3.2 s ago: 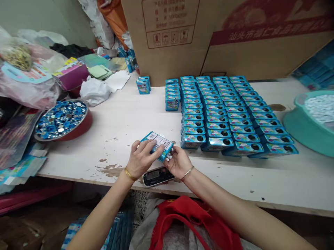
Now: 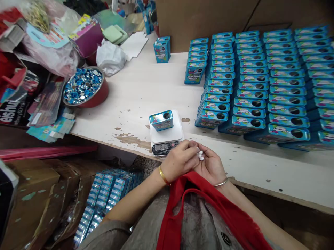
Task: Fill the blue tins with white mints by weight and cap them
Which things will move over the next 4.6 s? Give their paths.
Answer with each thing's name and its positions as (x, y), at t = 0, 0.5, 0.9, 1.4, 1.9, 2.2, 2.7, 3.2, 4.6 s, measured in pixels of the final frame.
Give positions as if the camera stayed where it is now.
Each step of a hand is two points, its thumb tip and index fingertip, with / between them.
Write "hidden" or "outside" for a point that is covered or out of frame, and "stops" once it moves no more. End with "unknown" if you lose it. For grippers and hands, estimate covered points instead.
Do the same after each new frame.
handful of white mints: (200, 155) (200, 142) (206, 146) (207, 152) (206, 152) (209, 152) stops
left hand: (198, 155)/(202, 155) (166, 117)/(170, 109) (151, 109)/(154, 106) (144, 114)/(144, 106) (166, 111)/(169, 109) (150, 110)/(152, 109) (160, 123)/(157, 107) (152, 117)/(150, 103) (150, 117)/(150, 107)
right hand: (196, 146)/(192, 141) (199, 136)/(196, 133) (206, 140)/(203, 136) (207, 147)/(202, 141) (205, 146)/(201, 141) (209, 147)/(204, 141) (210, 148)/(203, 142) stops

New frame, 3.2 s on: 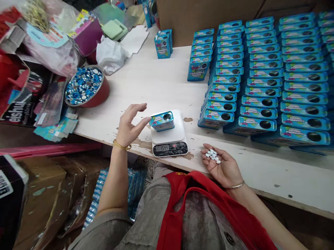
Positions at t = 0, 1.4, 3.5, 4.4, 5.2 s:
blue mint tin: (163, 47) (163, 47) (161, 61) (163, 122) (161, 120)
handful of white mints: (213, 156) (212, 156) (208, 150) (211, 171) (185, 140)
left hand: (151, 119)/(149, 105) (150, 120)/(149, 108) (160, 65)/(159, 64) (206, 170)/(205, 164) (165, 126)/(156, 111)
right hand: (213, 150)/(206, 145) (212, 150)/(204, 145) (207, 144)/(197, 145) (206, 158)/(200, 156) (186, 131)/(182, 129)

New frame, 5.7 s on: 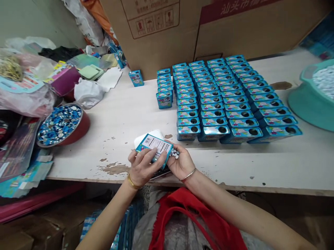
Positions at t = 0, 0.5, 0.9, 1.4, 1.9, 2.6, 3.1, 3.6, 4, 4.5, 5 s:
blue mint tin: (155, 150) (150, 147) (152, 149) (147, 143) stops
handful of white mints: (175, 153) (171, 152) (173, 153) (178, 156) (192, 173) (196, 175) (183, 164) (185, 164) (190, 168) (197, 173) (196, 173)
left hand: (157, 157)/(165, 154) (153, 157)/(162, 153) (152, 152)/(148, 144) (149, 150)/(135, 138) (187, 175)/(188, 168) (191, 177)/(191, 174) (166, 157)/(166, 157) (147, 139)/(146, 139) (190, 178)/(191, 176) (202, 195)/(202, 192) (154, 151)/(151, 138)
right hand: (169, 144)/(166, 139) (168, 145)/(165, 142) (172, 145)/(169, 142) (178, 150)/(173, 147) (186, 164)/(180, 158) (192, 167)/(186, 161) (181, 157)/(175, 153) (182, 157)/(176, 154) (185, 162)/(178, 159) (194, 167)/(187, 162) (192, 166)/(187, 161)

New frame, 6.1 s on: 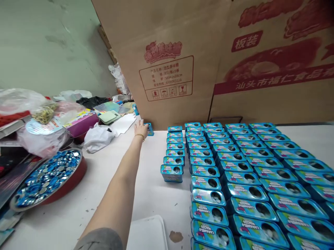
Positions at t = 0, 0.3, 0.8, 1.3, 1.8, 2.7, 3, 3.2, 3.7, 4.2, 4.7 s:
blue mint tin: (148, 129) (148, 149) outside outside outside outside outside outside outside outside outside
left hand: (151, 128)/(149, 127) (147, 151)/(146, 150) outside unknown

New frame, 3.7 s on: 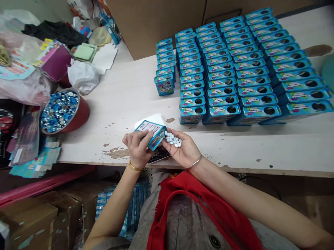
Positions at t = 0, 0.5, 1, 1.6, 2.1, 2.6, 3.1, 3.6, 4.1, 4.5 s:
blue mint tin: (152, 133) (144, 129) stops
handful of white mints: (173, 140) (179, 139) (189, 147) (188, 150) (177, 154) (167, 143) (162, 138) (181, 143) (191, 156) (186, 162)
left hand: (151, 140)/(153, 132) (150, 133)/(140, 126) (120, 136)/(120, 129) (129, 145)/(128, 143) (168, 151)/(172, 147) (155, 141)/(158, 137) (150, 131)/(155, 129) (136, 127)/(138, 121) (126, 130)/(123, 126) (127, 127)/(124, 124)
right hand: (170, 131)/(168, 127) (176, 132)/(172, 129) (188, 141)/(182, 137) (186, 144)/(181, 140) (174, 146)/(170, 141) (165, 135)/(159, 130) (161, 127)/(155, 122) (179, 136)/(173, 132) (189, 151)/(182, 144) (183, 156)/(176, 151)

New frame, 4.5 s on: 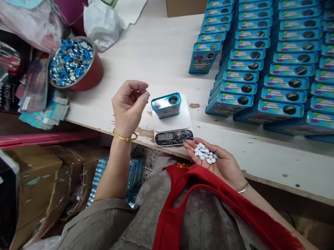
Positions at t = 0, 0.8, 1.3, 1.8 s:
handful of white mints: (205, 153) (208, 153) (211, 159) (210, 162)
left hand: (151, 94)/(148, 89) (145, 104)/(141, 98) (143, 115)/(140, 110) (169, 105)/(166, 93)
right hand: (203, 146)/(195, 138) (208, 146)/(200, 138) (209, 152)/(201, 144) (207, 153)/(201, 146)

